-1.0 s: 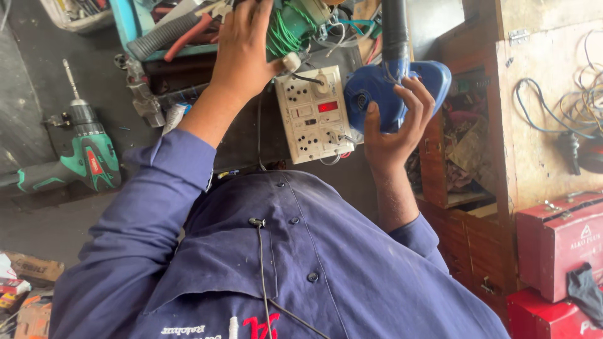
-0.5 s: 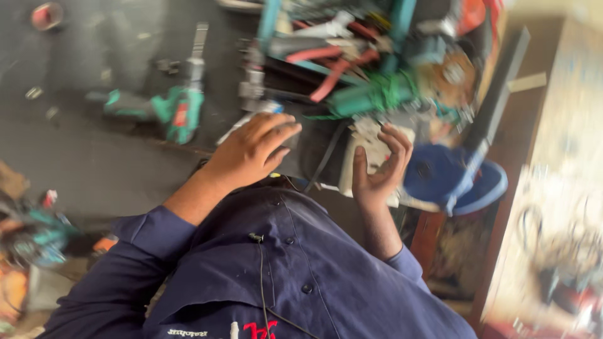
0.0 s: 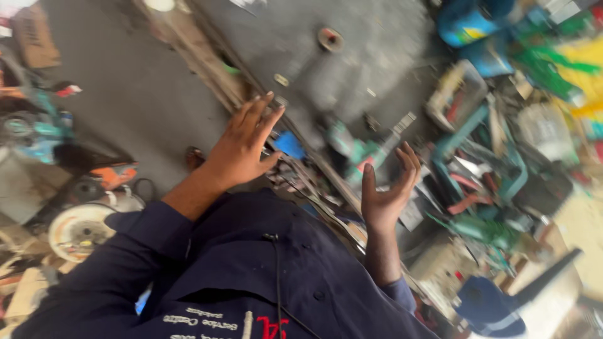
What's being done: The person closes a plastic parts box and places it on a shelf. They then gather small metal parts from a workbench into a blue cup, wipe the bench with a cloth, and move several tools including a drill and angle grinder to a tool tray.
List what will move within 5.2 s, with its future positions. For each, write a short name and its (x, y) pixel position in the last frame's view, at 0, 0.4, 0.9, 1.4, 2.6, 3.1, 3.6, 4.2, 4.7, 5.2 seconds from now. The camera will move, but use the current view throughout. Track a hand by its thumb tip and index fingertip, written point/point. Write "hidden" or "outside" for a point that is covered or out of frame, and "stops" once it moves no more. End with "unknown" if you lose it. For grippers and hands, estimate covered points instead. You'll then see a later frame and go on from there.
left hand: (279, 154)/(282, 106) (199, 52)/outside outside outside outside outside outside outside outside outside
right hand: (368, 167)/(396, 151) (271, 103)/(298, 68) (225, 0)/outside outside outside outside outside outside unknown

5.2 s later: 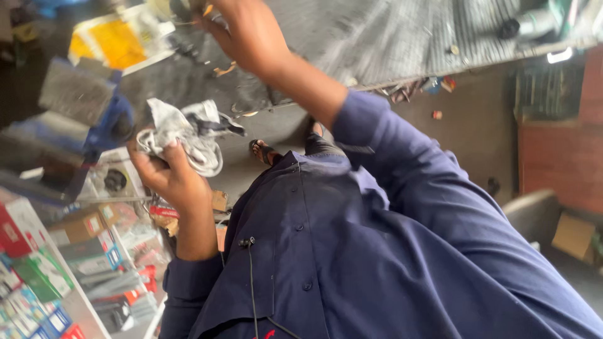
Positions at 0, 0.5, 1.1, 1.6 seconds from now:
white cloth rag: (187, 135) (366, 123) (379, 135) (365, 151)
dark cylindrical metal part: hidden (383, 132) (420, 97) hidden
left hand: (171, 140)/(153, 129) (371, 129)/(372, 110) (378, 139)/(375, 126) (364, 149)/(354, 139)

